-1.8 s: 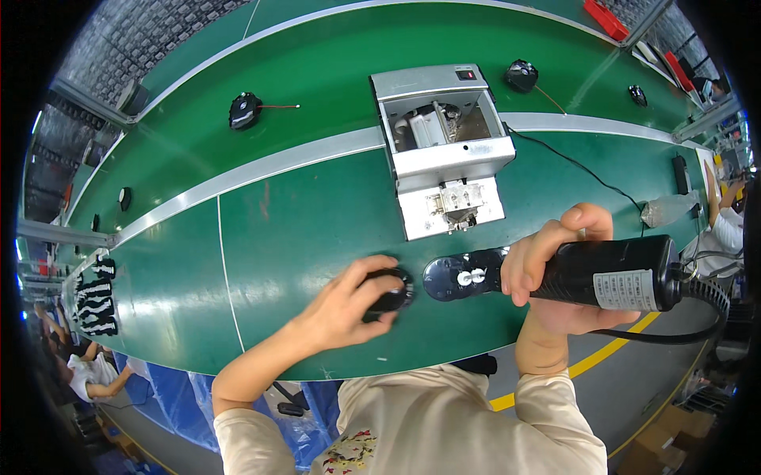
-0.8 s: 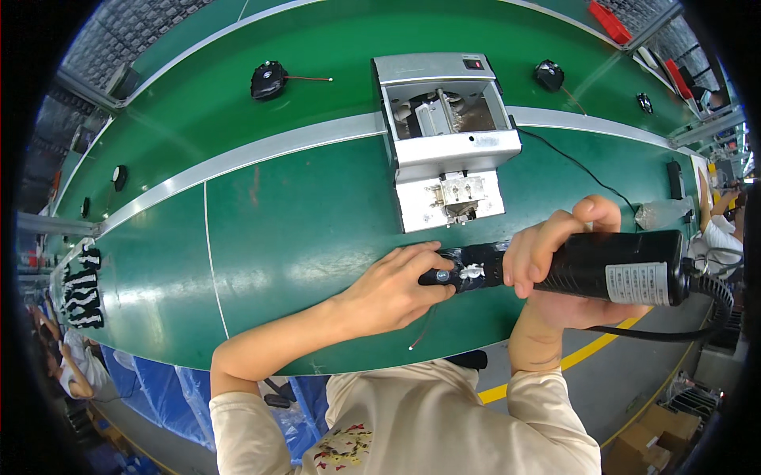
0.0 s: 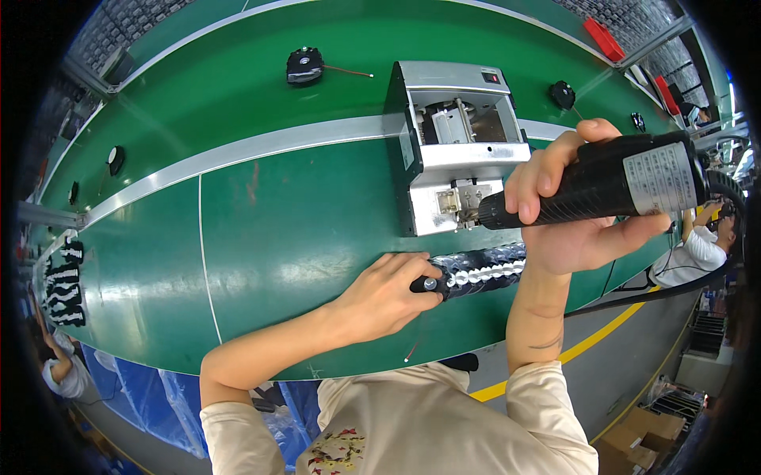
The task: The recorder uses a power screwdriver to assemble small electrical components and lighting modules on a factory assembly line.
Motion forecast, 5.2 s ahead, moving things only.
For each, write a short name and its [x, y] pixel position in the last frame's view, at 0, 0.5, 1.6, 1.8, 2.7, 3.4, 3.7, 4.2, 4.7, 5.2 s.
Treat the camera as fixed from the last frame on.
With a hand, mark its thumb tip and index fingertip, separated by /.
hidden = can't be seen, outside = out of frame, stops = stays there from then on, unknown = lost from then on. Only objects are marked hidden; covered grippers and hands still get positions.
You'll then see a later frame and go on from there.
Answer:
black electric screwdriver: [601, 184] [588, 248] [554, 267] [609, 224] [551, 291] [527, 343] [547, 314] [604, 291] stops
black module with red wire: [423, 280] [418, 281] [417, 279] [418, 280] [412, 279] [411, 279] [414, 278] [305, 125] [306, 51] [306, 51]
black module with red wire: [115, 159] [115, 159] [115, 159] [115, 159] [115, 159] [115, 159] [115, 159] [115, 159] [210, 94] [324, 248]
left hand: [424, 306]/[434, 301] [423, 309]/[437, 301] [422, 307]/[437, 299] [424, 307]/[438, 300] [421, 307]/[436, 296] [415, 311]/[435, 299] [416, 312]/[434, 296] [301, 156]/[298, 120] [221, 98]/[208, 103] [299, 232]/[296, 226]
right hand: [672, 233]/[585, 109] [660, 293]/[587, 180] [632, 331]/[544, 208] [678, 289]/[619, 137] [618, 338]/[540, 243] [486, 345]/[495, 317] [606, 366]/[542, 259] [646, 341]/[622, 200] [648, 336]/[607, 213] [652, 337]/[604, 212]

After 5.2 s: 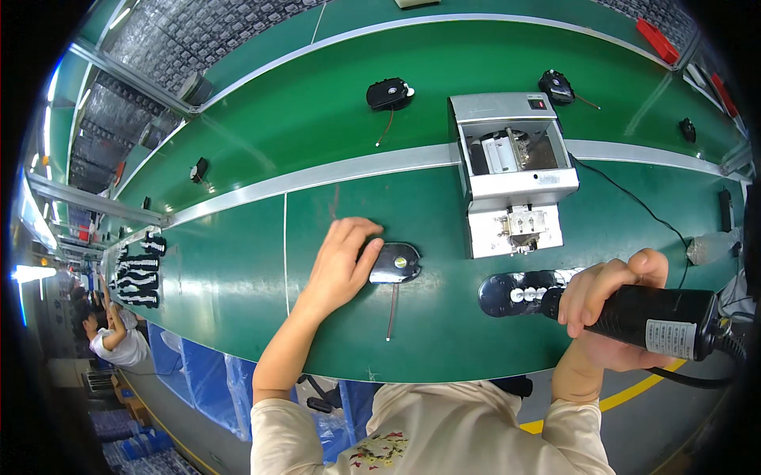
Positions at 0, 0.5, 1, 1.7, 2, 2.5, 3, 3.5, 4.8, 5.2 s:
black electric screwdriver: [630, 316] [636, 310] [637, 308] [631, 209] [615, 213] [628, 213] [604, 292] [550, 310] [619, 214] [630, 239]
black module with red wire: [394, 262] [471, 294] [494, 292] [476, 295] [471, 296] [472, 297] [468, 296] stops
left hand: [378, 249]/[376, 244] [464, 320]/[471, 313] [487, 324]/[507, 313] [477, 320]/[492, 315] stops
right hand: [675, 369]/[636, 238] [676, 365]/[636, 233] [674, 364]/[637, 234] [701, 261]/[607, 131] [691, 256]/[589, 153] [709, 270]/[615, 133] [660, 352]/[593, 230] [585, 383]/[531, 260] [702, 274]/[610, 144] [712, 312]/[632, 165]

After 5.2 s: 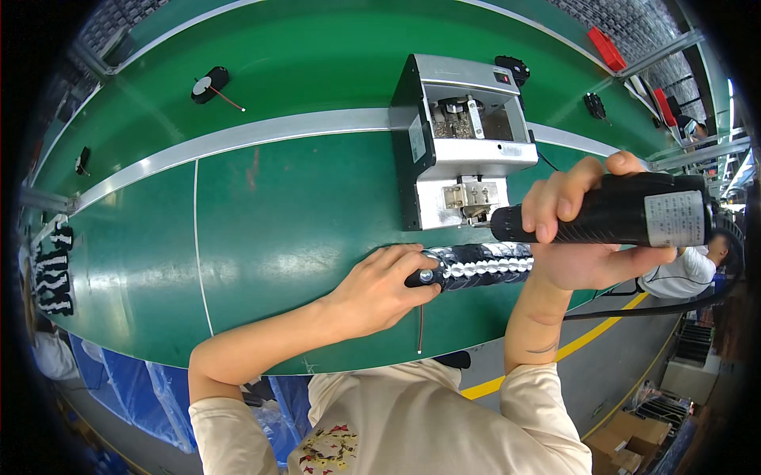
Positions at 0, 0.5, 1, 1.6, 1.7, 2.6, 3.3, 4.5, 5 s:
black electric screwdriver: [606, 214] [629, 134] [602, 195] [570, 284] [558, 289] [526, 334] [609, 284] stops
black module with red wire: [421, 273] [422, 275] [420, 275] [418, 274] [418, 275] [419, 275] [270, 108] [337, 42] [337, 42]
black module with red wire: [210, 84] [210, 84] [210, 84] [210, 84] [210, 84] [210, 84] [210, 84] [422, 279] [462, 267]
right hand: [678, 277]/[618, 151] [702, 189]/[650, 89] [670, 248]/[600, 123] [634, 347]/[569, 241] [621, 336]/[556, 241] [481, 335]/[491, 302] [649, 326]/[630, 198] [640, 342]/[611, 229] [629, 298]/[602, 238]

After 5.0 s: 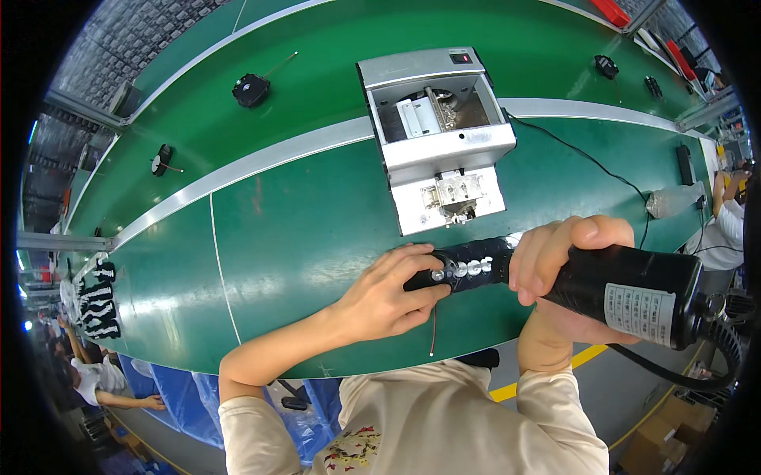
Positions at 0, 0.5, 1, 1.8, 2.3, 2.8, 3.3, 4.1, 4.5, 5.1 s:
black electric screwdriver: [601, 285] [600, 284] [608, 184] [531, 272] [476, 285] [586, 212] [569, 206] [469, 358] [489, 333] [604, 287]
black module with red wire: [428, 272] [431, 272] [416, 275] [402, 278] [399, 279] [401, 281] [398, 282] [404, 282] [404, 280] [206, 134]
left hand: [426, 300]/[445, 292] [429, 304]/[449, 291] [429, 299]/[435, 293] [424, 303]/[436, 296] [421, 304]/[434, 295] [422, 303]/[436, 294] [422, 306]/[434, 297] [420, 311]/[436, 298] [419, 313]/[433, 297] [233, 156]/[231, 127]
right hand: [628, 302]/[583, 227] [652, 340]/[586, 193] [702, 284]/[586, 75] [637, 326]/[504, 212] [474, 338]/[432, 240] [710, 287]/[587, 96] [692, 270]/[550, 122] [448, 360]/[452, 323] [520, 366]/[467, 282] [659, 345]/[607, 210]

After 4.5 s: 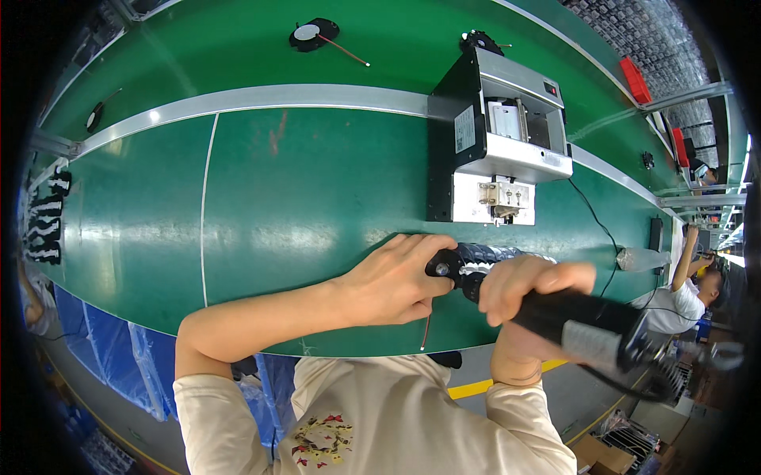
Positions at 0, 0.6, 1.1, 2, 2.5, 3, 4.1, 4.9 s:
black electric screwdriver: [561, 321] [622, 301] [616, 296] [625, 299] [628, 295] [630, 204] [628, 225] [577, 281]
black module with red wire: [441, 265] [280, 51] [522, 66] stops
black module with red wire: [314, 34] [314, 34] [356, 64] [444, 267] [450, 265] [444, 264] stops
left hand: [425, 300]/[446, 288] [269, 79]/[283, 46] [365, 74]/[370, 39] [437, 299]/[458, 288] [436, 296]/[460, 284] [438, 291]/[455, 282] stops
right hand: [583, 348]/[548, 277] [649, 349]/[634, 249] [649, 347]/[626, 244] [631, 369]/[633, 240] [643, 364]/[633, 237] [681, 269]/[621, 138] [683, 286]/[626, 163] [598, 353]/[549, 231]

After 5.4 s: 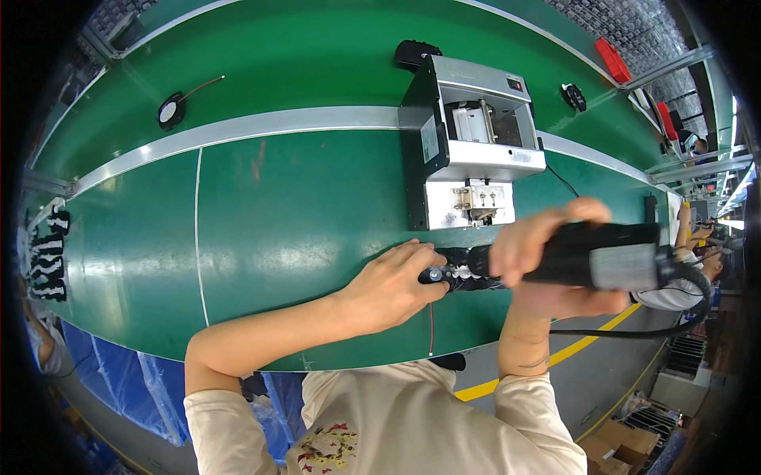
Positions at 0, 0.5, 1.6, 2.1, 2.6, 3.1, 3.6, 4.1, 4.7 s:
black electric screwdriver: [571, 259] [597, 197] [536, 333] [613, 285] [610, 286] [608, 285] [615, 288] [613, 287] [618, 244]
black module with red wire: [430, 272] [430, 273] [429, 272] [429, 274] [195, 102] [221, 74] stops
black module with red wire: [171, 109] [171, 109] [171, 109] [171, 109] [171, 109] [282, 103] [422, 275] [467, 268] [459, 269]
left hand: [429, 296]/[440, 288] [431, 297]/[440, 288] [418, 304]/[437, 291] [417, 306]/[441, 288] [189, 135]/[199, 104] [274, 133]/[275, 87] [374, 293]/[402, 261] [436, 302]/[450, 286] [437, 298]/[449, 287]
right hand: [630, 320]/[574, 204] [667, 240]/[591, 131] [541, 410]/[524, 303] [663, 344]/[661, 220] [641, 345]/[631, 213] [636, 341]/[616, 217] [637, 347]/[612, 218] [636, 344]/[602, 217] [664, 303]/[630, 168]

